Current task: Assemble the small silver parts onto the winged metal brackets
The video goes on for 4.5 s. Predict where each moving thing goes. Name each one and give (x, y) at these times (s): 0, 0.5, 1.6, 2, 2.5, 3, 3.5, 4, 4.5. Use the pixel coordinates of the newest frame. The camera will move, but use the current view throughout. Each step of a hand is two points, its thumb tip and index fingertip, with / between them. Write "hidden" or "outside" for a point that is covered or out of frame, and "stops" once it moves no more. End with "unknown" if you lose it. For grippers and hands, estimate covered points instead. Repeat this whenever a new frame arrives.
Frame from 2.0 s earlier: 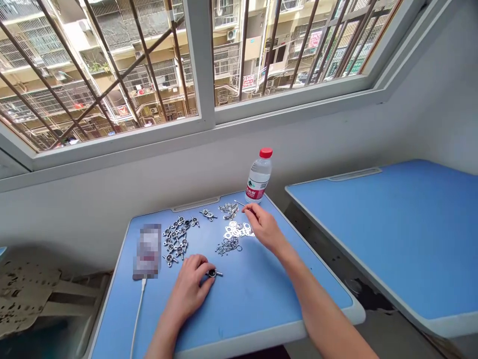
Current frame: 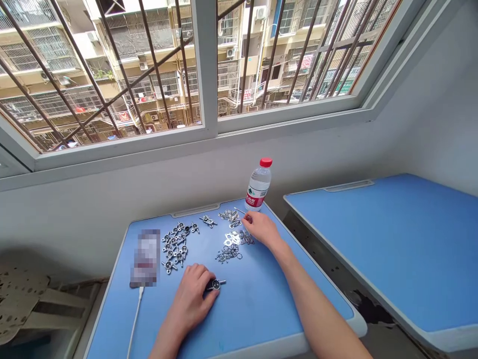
right hand: (244, 219)/(244, 222) (238, 225)/(237, 225) (222, 281)/(219, 285) (215, 273)/(216, 277) (239, 234)/(239, 240) (252, 239)/(246, 243) (245, 233)/(242, 235) (246, 229)/(242, 233) (246, 255)/(243, 256)

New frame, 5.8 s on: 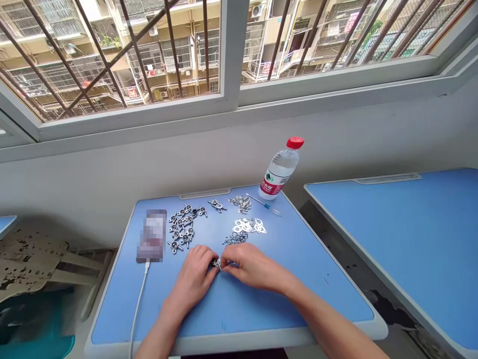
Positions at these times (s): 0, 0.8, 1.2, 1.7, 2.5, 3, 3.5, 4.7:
right hand: (227, 267)/(223, 273) (246, 228)/(242, 232) (267, 220)/(262, 223) (246, 220)/(246, 219) (231, 266)/(228, 273) (226, 261)/(226, 270) (232, 252)/(230, 258) (233, 265)/(232, 270)

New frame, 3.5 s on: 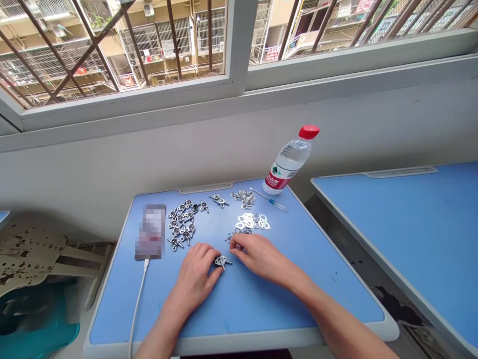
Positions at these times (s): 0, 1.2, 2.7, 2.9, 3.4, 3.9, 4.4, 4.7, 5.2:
left hand: (218, 266)/(221, 260) (216, 262)/(221, 259) (217, 256)/(223, 257) (217, 257)/(223, 257) (216, 259)/(223, 259) (215, 263)/(221, 264) stops
right hand: (235, 249)/(233, 256) (236, 262)/(235, 268) (257, 233)/(253, 240) (251, 241)/(247, 245) (243, 244)/(240, 250) (233, 258)/(227, 266) (229, 257)/(226, 263) (228, 258)/(226, 263) (229, 253)/(227, 259)

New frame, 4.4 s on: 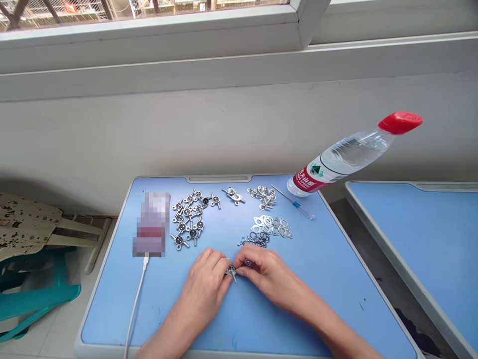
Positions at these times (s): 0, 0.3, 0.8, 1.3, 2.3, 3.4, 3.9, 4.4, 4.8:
small purple screwdriver: hidden hidden hidden hidden hidden (244, 277) (242, 280) (248, 280) (266, 258)
right hand: (241, 266)/(238, 273) (240, 266)/(238, 273) (243, 263)/(241, 269) (242, 265)/(236, 270) (238, 269)/(232, 282) (241, 267)/(234, 279) (243, 270)/(232, 279) (244, 274)/(232, 276) (260, 255)/(253, 271)

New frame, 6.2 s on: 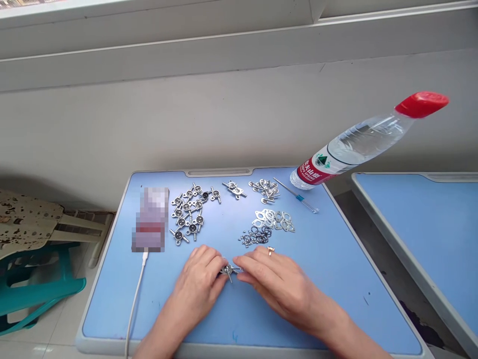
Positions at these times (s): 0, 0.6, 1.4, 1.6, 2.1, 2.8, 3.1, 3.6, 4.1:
left hand: (222, 269)/(229, 271) (222, 271)/(227, 274) (222, 270)/(227, 275) (223, 271)/(227, 274) (223, 270)/(226, 273) (220, 270)/(226, 253) (222, 264)/(223, 249) (226, 260)/(232, 262) (224, 261)/(232, 262)
right hand: (247, 272)/(232, 265) (254, 273)/(229, 262) (248, 273)/(228, 262) (249, 274)/(226, 262) (251, 277)/(238, 276) (277, 231)/(269, 238) (268, 238)/(260, 243) (246, 261)/(246, 270) (246, 261)/(245, 271)

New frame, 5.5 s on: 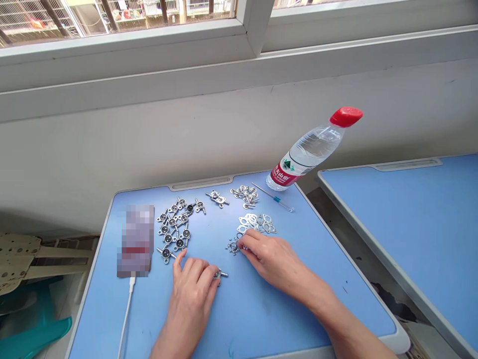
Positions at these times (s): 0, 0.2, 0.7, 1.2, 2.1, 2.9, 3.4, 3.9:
small purple screwdriver: hidden hidden hidden hidden (226, 279) (233, 267) (231, 269) (221, 268)
left hand: (211, 273)/(220, 274) (211, 273)/(220, 274) (212, 274)/(220, 275) (211, 274)/(219, 277) (209, 276)/(214, 258) (213, 274)/(216, 274) stops
right hand: (247, 246)/(243, 254) (247, 247)/(243, 256) (231, 262)/(228, 273) (224, 266)/(224, 277) (229, 268)/(216, 276) (236, 266)/(226, 272) (228, 270)/(222, 277) (228, 270)/(206, 259)

